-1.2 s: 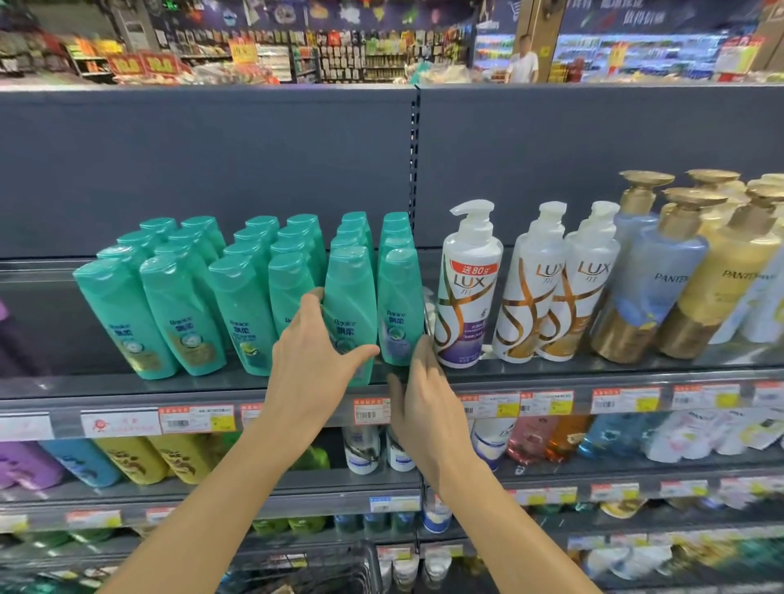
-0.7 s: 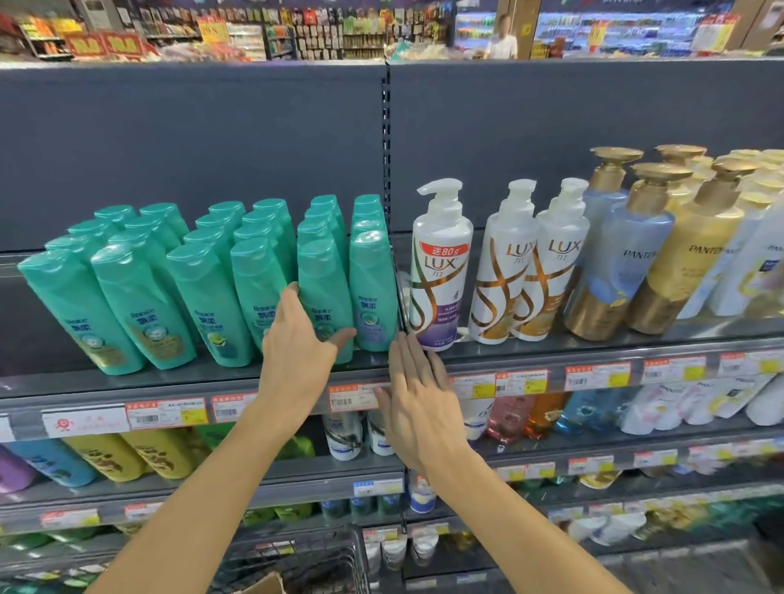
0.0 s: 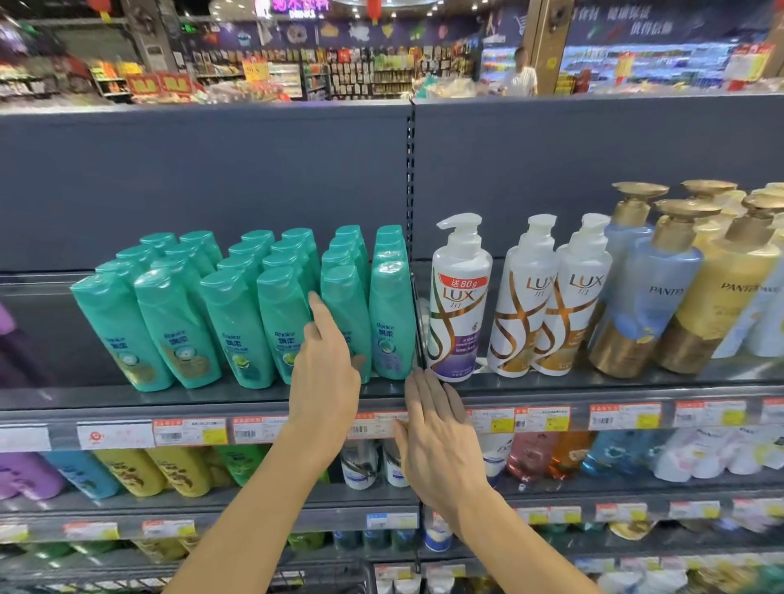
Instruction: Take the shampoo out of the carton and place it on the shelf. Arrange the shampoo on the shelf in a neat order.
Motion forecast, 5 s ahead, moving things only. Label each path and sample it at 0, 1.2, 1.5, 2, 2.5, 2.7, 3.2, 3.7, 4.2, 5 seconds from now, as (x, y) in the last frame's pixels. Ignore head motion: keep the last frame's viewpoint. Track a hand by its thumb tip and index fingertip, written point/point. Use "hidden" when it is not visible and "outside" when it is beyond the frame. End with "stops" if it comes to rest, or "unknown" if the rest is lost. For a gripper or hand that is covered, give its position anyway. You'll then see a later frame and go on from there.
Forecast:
left hand: (350, 361)/(308, 292) (361, 374)/(318, 304) (333, 345)/(303, 292) (348, 280)/(329, 257) (355, 286)/(340, 266) (357, 287)/(344, 261) (349, 259)/(350, 246) (349, 260)/(353, 256) (339, 262)/(340, 258) (349, 247)/(346, 246)
right hand: (401, 421)/(416, 383) (394, 429)/(417, 375) (376, 245)/(379, 231) (367, 250)/(369, 248) (372, 282)/(386, 266) (367, 284)/(377, 266) (386, 256)/(370, 248) (388, 260)/(372, 251) (389, 253)/(371, 242) (388, 248)/(376, 242)

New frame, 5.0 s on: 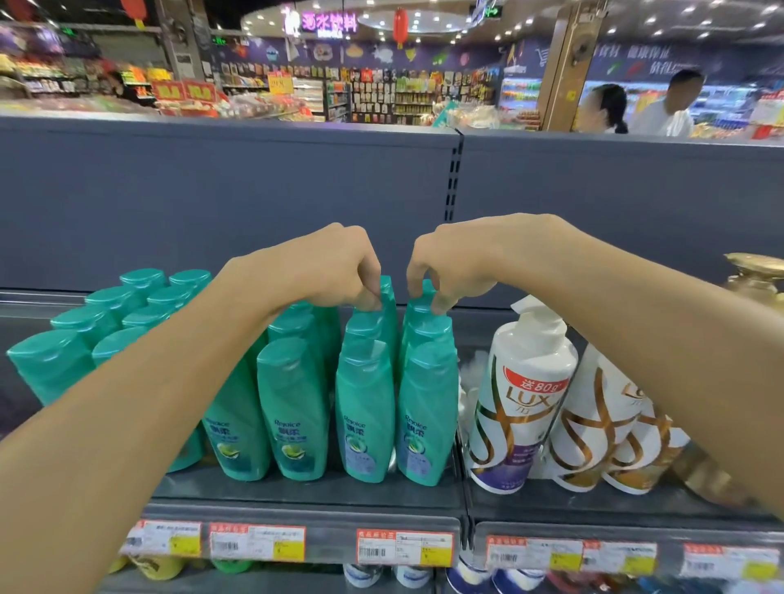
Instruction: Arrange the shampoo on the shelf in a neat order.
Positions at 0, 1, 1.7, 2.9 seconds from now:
left hand: (379, 307)/(376, 308) (377, 289)/(387, 279) (377, 276)/(389, 269) (386, 366)/(378, 332)
right hand: (428, 310)/(411, 298) (429, 286)/(411, 279) (430, 279)/(401, 265) (432, 371)/(399, 345)

